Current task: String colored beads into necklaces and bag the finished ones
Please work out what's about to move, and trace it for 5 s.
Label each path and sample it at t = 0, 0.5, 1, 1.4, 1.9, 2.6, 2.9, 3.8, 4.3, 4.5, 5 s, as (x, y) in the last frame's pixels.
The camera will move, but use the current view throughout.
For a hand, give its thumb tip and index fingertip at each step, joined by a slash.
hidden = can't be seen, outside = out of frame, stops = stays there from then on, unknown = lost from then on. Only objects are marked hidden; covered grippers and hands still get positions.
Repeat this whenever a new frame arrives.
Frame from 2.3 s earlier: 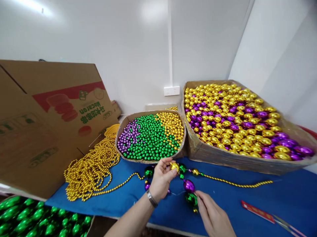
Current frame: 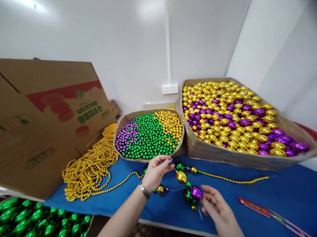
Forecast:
beaded necklace strand: (167, 190) (168, 190) (167, 191) (158, 190) (170, 194) (155, 174) (145, 183) (150, 182) stops
long beading needle: (187, 182) (189, 182) (214, 197) (211, 185) (267, 182) outside (293, 179) (202, 176) (175, 195) (178, 193) (180, 195)
gold oval bead: (181, 177) (184, 177) (207, 199) (212, 207) (187, 194) (167, 183) (165, 181) stops
small purple bead: (170, 161) (174, 165) (188, 181) (199, 194) (212, 210) (172, 181) stops
large green oval bead: hidden hidden hidden hidden hidden hidden hidden (81, 204) (153, 177) (157, 179) (155, 182)
left hand: (169, 160)/(170, 158) (176, 165)/(176, 160) (210, 186)/(211, 188) (212, 178)/(213, 172) (218, 219)/(214, 207) (163, 195)/(165, 178) (131, 198)/(134, 184) (89, 204)/(84, 201) (148, 172)/(153, 169) (160, 184)/(158, 168) (161, 192)/(158, 170)
right hand: (204, 195)/(201, 187) (207, 196)/(205, 188) (215, 206)/(214, 194) (215, 195)/(208, 187) (256, 191)/(245, 186) (289, 183)/(291, 185) (271, 179)/(270, 179) (206, 201)/(200, 193) (191, 216)/(181, 206) (195, 215)/(186, 205) (199, 212)/(191, 203)

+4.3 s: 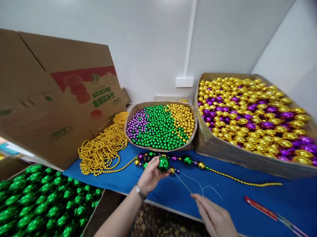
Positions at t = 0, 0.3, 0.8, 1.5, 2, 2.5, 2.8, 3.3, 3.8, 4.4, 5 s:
long beading needle: (184, 184) (187, 182) (188, 184) (188, 188) (189, 169) (195, 168) (199, 165) (197, 167) (198, 178) (222, 162) hidden
large green oval bead: (163, 164) (168, 167) (166, 168) (177, 178) (198, 181) (200, 180) (203, 177) (201, 178) (197, 183) (197, 192) (197, 192)
small gold bead: hidden hidden hidden hidden hidden hidden (189, 139) (192, 156) (198, 174) hidden hidden
left hand: (160, 159)/(163, 157) (171, 171)/(168, 157) (172, 178)/(169, 158) (183, 191)/(175, 163) (182, 141)/(185, 139) (184, 142)/(188, 142) (189, 138)/(190, 138) (192, 155)/(192, 153) (200, 170)/(199, 170) (242, 140)/(241, 145) (221, 122)/(218, 115)
right hand: (199, 204)/(190, 194) (203, 203)/(194, 194) (207, 202)/(199, 193) (200, 202)/(192, 194) (211, 199)/(204, 190) (216, 197)/(209, 189) (219, 196)/(211, 188) (218, 195)/(210, 187) (212, 194)/(205, 187) (225, 176)/(215, 171) unknown

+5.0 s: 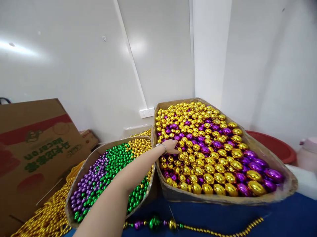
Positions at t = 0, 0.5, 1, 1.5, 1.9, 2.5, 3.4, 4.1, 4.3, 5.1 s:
purple oval bead: hidden hidden (124, 189) outside outside outside outside outside outside outside
gold oval bead: hidden hidden (129, 186) (116, 203) (116, 203) (116, 203) (116, 203) (116, 203) (116, 203) (122, 198)
small green bead: hidden hidden hidden hidden hidden hidden hidden hidden (113, 227) outside
left hand: (180, 153)/(177, 145) (172, 149)/(171, 141) (130, 191)/(131, 182) (110, 230)/(119, 222) outside/(113, 232) (112, 236)/outside outside/(118, 222) (111, 218)/(116, 216) (109, 223)/(117, 218) (128, 200)/(131, 188)

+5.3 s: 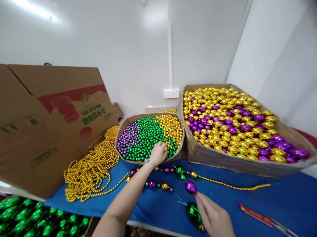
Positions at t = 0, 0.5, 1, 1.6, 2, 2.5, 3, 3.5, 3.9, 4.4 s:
long beading needle: (180, 174) (178, 175) (183, 180) (182, 183) (183, 184) (183, 183) (184, 182) (185, 182) (186, 182) (188, 183)
purple oval bead: (191, 188) (189, 188) (189, 188) (189, 189) (189, 191) (191, 191) (193, 192) (195, 192) (196, 192) (198, 193)
gold oval bead: (165, 147) (170, 165) (176, 172) (174, 174) (176, 175) (177, 176) (178, 176) (179, 176) (180, 177) (182, 178)
small green bead: (183, 178) (181, 178) (181, 178) (181, 181) hidden hidden hidden (186, 184) (187, 184) (190, 184)
left hand: (168, 151)/(170, 145) (174, 170)/(174, 160) (177, 177)/(180, 166) (180, 179)/(173, 164) (183, 182)/(175, 164) (136, 144)/(136, 141) (143, 143)/(144, 142) (167, 163)/(169, 161) (169, 164)/(171, 162) (173, 166)/(174, 163)

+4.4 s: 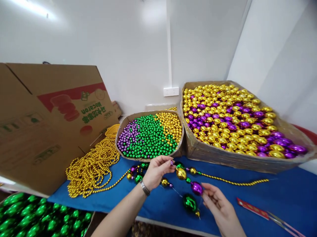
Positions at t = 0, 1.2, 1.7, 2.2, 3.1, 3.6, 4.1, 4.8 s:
beaded necklace strand: (140, 176) (159, 180) (168, 174) (157, 179) (151, 175) stops
long beading needle: (187, 178) (233, 171) (225, 174) (274, 176) (252, 171) (226, 172) (189, 184) (176, 194)
small gold bead: (198, 213) (202, 205) (167, 183) stops
purple oval bead: (197, 188) (212, 204) (190, 190) (179, 191) (173, 190) stops
gold oval bead: (181, 174) (218, 202) (187, 199) stops
small green bead: (189, 180) hidden (180, 196) stops
small purple bead: (172, 163) (226, 200) (196, 199) stops
large green oval bead: hidden hidden hidden hidden hidden hidden (90, 189) (159, 176)
left hand: (172, 162)/(173, 159) (201, 214)/(202, 199) (169, 186)/(172, 174) (205, 207)/(202, 201) unknown
right hand: (203, 193)/(202, 185) (229, 186)/(223, 184) (227, 191)/(221, 190) (258, 190)/(256, 190) (240, 189)/(235, 186) (222, 192)/(216, 186) (195, 203)/(189, 196) (193, 216)/(184, 205)

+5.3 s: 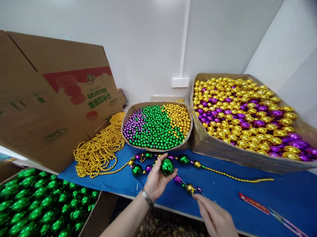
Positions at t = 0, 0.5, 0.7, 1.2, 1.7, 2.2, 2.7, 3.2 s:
long beading needle: (184, 183) (183, 185) (182, 184) (189, 184) (188, 165) (194, 164) (192, 161) (203, 175)
large green oval bead: (167, 167) (166, 163) (167, 164) (178, 171) (193, 173) (202, 177) (201, 174) (202, 174)
small gold bead: hidden hidden hidden hidden hidden (182, 127) (186, 153) (196, 164)
left hand: (160, 158)/(165, 154) (159, 155)/(170, 159) (160, 155)/(171, 160) (176, 167)/(176, 163) (181, 144)/(180, 138) (184, 131)/(185, 129) (186, 152)/(187, 149) (199, 164)/(197, 160)
right hand: (201, 205)/(193, 194) (199, 206)/(191, 196) (199, 206)/(192, 196) (200, 198)/(192, 190) (208, 195)/(202, 187) (215, 196)/(208, 186) (213, 192)/(205, 183) (214, 191)/(208, 182)

